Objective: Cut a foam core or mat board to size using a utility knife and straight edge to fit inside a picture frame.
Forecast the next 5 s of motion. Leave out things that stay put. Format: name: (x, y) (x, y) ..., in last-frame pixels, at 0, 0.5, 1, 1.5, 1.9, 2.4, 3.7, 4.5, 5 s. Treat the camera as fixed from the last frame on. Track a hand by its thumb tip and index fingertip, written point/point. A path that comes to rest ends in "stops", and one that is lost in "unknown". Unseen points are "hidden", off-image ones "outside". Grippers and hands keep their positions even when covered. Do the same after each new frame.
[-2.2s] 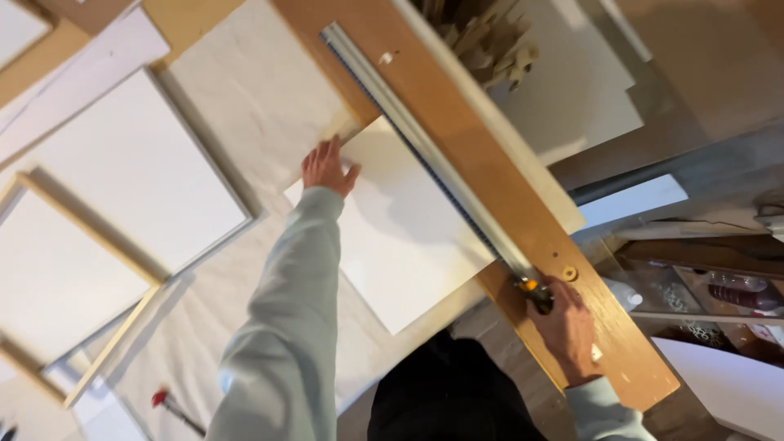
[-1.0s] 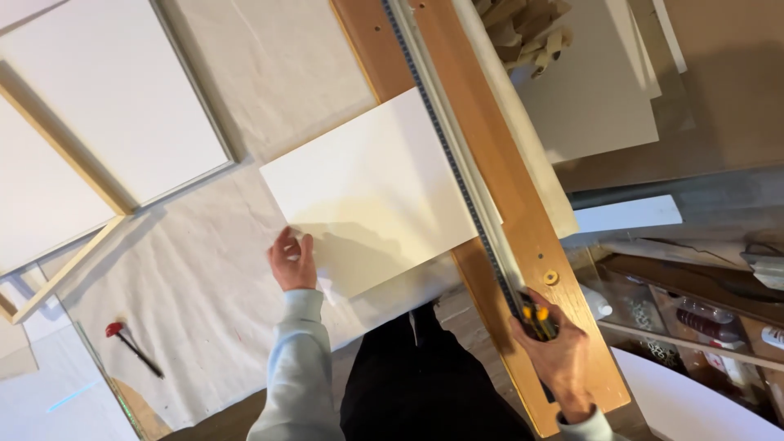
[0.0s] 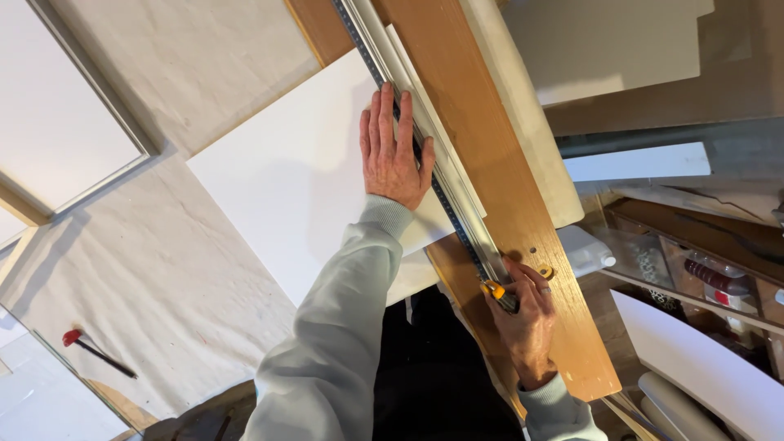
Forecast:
metal straight edge ruler: (419, 129) (426, 121) (429, 118) (423, 121) (422, 121) (421, 125) (426, 136) (428, 147) (428, 147)
yellow and black utility knife: (500, 295) (499, 295) (501, 296) (500, 296) (502, 298) (500, 296) (500, 296) (503, 299) (512, 271)
left hand: (427, 139)/(404, 92) (427, 133)/(403, 89) (427, 132)/(406, 86) (424, 135)/(403, 88) (424, 134)/(402, 89) (431, 140)/(403, 89) (447, 194)/(395, 89) (452, 193)/(393, 93) (360, 127)/(336, 105)
right hand: (487, 290)/(505, 285) (487, 291)/(502, 287) (491, 291)/(504, 285) (487, 291)/(501, 287) (488, 293)/(501, 287) (488, 292)/(500, 285) (488, 293)/(506, 262) (487, 293)/(508, 265) unknown

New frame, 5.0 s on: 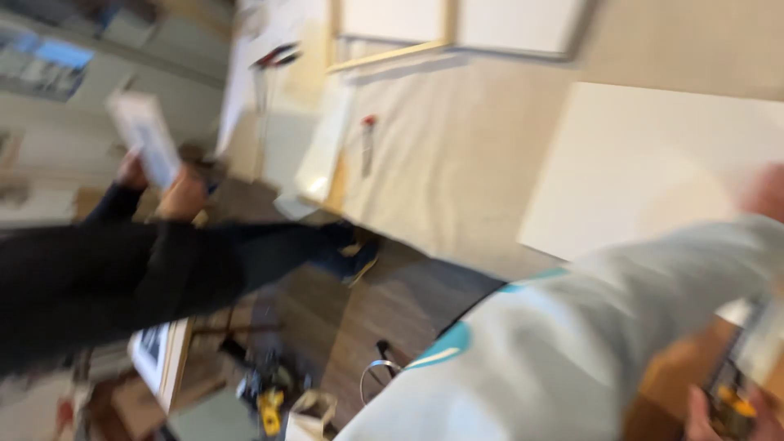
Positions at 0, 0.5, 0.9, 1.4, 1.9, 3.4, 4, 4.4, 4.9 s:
yellow and black utility knife: (704, 397) (726, 389) (687, 402) (687, 402) (688, 402) outside outside outside outside
left hand: (666, 166)/(672, 134) (562, 139)/(560, 111) (729, 259)/(782, 170) (730, 288)/outside (732, 286)/outside (738, 285)/outside (731, 284)/outside (732, 281)/outside (737, 271)/outside

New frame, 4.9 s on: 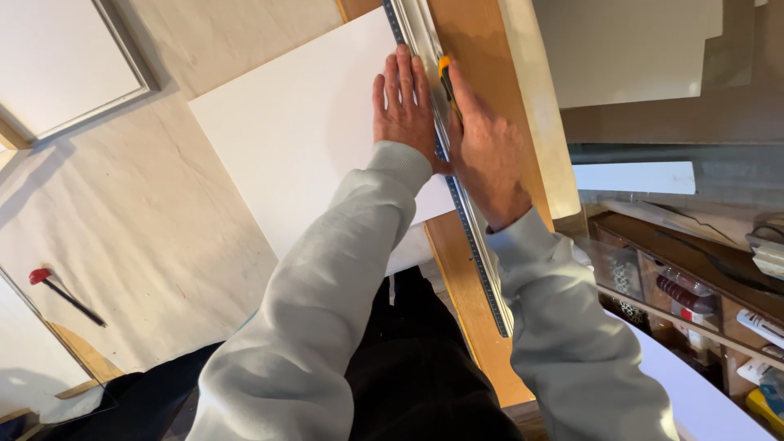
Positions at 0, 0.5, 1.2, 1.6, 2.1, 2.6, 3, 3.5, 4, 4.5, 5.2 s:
yellow and black utility knife: (447, 81) (489, 207) (459, 60) (429, 24) (446, 74) (504, 249) (466, 70) (431, 30) (497, 235) (499, 131) (424, 35)
left hand: (447, 161)/(410, 61) (452, 173)/(409, 58) (452, 174)/(410, 60) (450, 174)/(411, 62) (448, 169)/(412, 60) (453, 175)/(411, 59) stops
right hand: (451, 113)/(457, 61) (494, 233)/(499, 194) (460, 89)/(467, 31) (431, 52)/outside (453, 105)/(451, 52) (515, 273)/(515, 235) (465, 95)/(471, 38) (438, 61)/(435, 5) (506, 258)/(506, 219) (488, 148)/(509, 111) (435, 76)/(433, 18)

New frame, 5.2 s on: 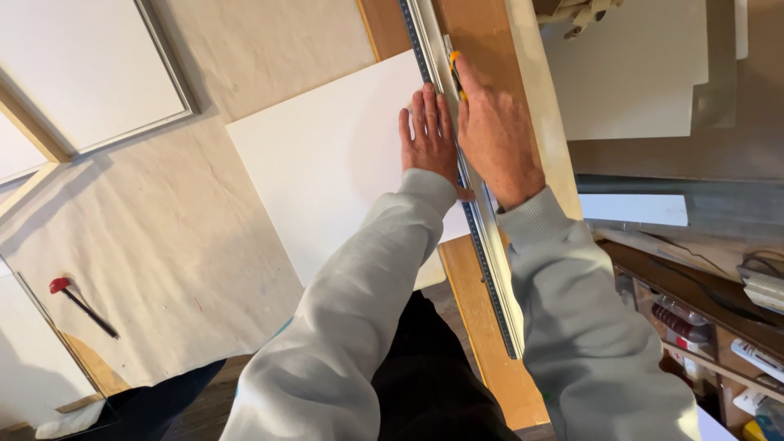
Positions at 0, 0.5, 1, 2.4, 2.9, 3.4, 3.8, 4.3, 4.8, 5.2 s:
white foam board: (358, 159) (358, 159) (358, 159) (358, 159) (358, 159) (358, 159) (358, 159) (356, 194) (341, 205) (296, 249)
metal straight edge ruler: (464, 159) (464, 159) (464, 159) (464, 159) (464, 159) (464, 159) (464, 159) (446, 132) (445, 143) (438, 167)
yellow and black utility knife: (457, 74) (522, 136) (523, 153) (415, 429) (278, 343) outside (409, 397) (495, 235) (529, 246) (518, 246)
thin white offcut strip: hidden (472, 128) (473, 105) (366, 405) (229, 334) hidden hidden hidden hidden hidden
left hand: (469, 202)/(437, 100) (471, 203)/(437, 97) (471, 202)/(439, 98) (362, 425)/(361, 416) outside (281, 411)/(292, 397) (308, 298)/(308, 274) (334, 233)/(288, 217) (264, 240)/(259, 229) (224, 279)/(221, 267)
right hand: (464, 109)/(466, 60) (499, 162)/(525, 137) (496, 178)/(524, 163) outside/(408, 439) (268, 365)/(282, 358) outside (399, 410)/(403, 381) (473, 253)/(506, 231) (500, 262)/(530, 255) (490, 259)/(518, 249)

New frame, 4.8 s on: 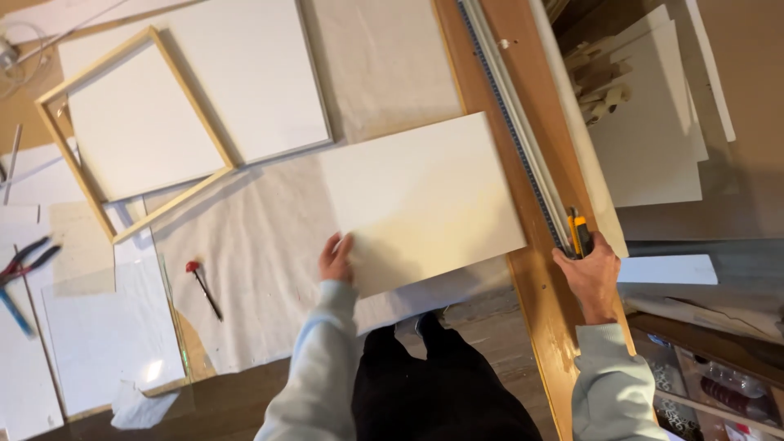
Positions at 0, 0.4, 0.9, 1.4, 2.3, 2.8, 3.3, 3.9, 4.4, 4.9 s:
white foam board: (423, 202) (382, 234) (371, 235) (414, 209) (465, 231) (498, 246) (451, 242) (431, 239) (416, 238) (201, 260)
metal straight edge ruler: (521, 135) (523, 139) (440, 104) stops
yellow and black utility knife: (578, 233) (568, 234) (501, 219) hidden hidden hidden hidden hidden hidden (476, 233)
light wooden picture frame: (135, 135) (135, 135) (135, 135) (135, 135) (21, 191) (270, 242) (270, 247) (257, 245) (251, 249) (212, 255)
left hand: (346, 241)/(339, 234) (308, 271)/(303, 263) (290, 278)/(287, 268) (225, 224)/(202, 202) outside (201, 276)/(212, 248) (220, 276)/(229, 248) (213, 275)/(225, 245) (205, 273)/(217, 242) (155, 275)/(167, 232)
right hand: (555, 247)/(579, 242) (546, 246)/(568, 238) (495, 235)/(512, 209) (457, 237)/(459, 223) unknown

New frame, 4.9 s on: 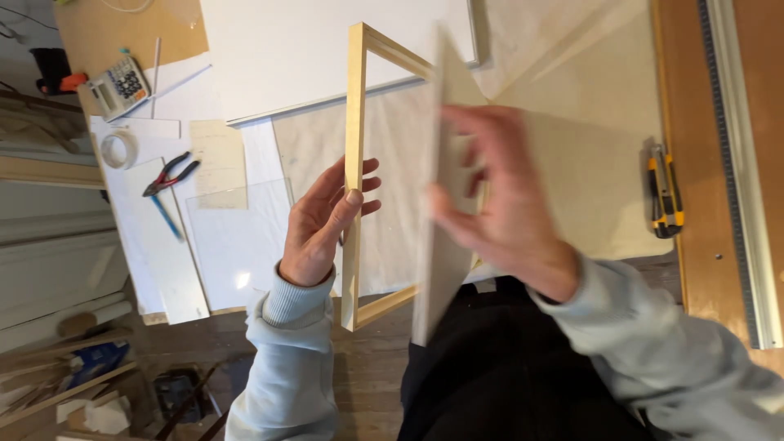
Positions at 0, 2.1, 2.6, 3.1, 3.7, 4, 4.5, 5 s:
white foam board: (447, 184) hidden (592, 123) (404, 98) (292, 71) stops
light wooden picture frame: (398, 181) (421, 183) (440, 194) (450, 206) (450, 206) (454, 189) (467, 185) (461, 168)
left hand: (355, 197)/(355, 152) (331, 209)/(335, 201) (372, 220)/(353, 209) (318, 250)/(331, 234) (361, 282)/(360, 267) (371, 273)/(367, 259) (408, 277)/(378, 254) (413, 275)/(383, 256)

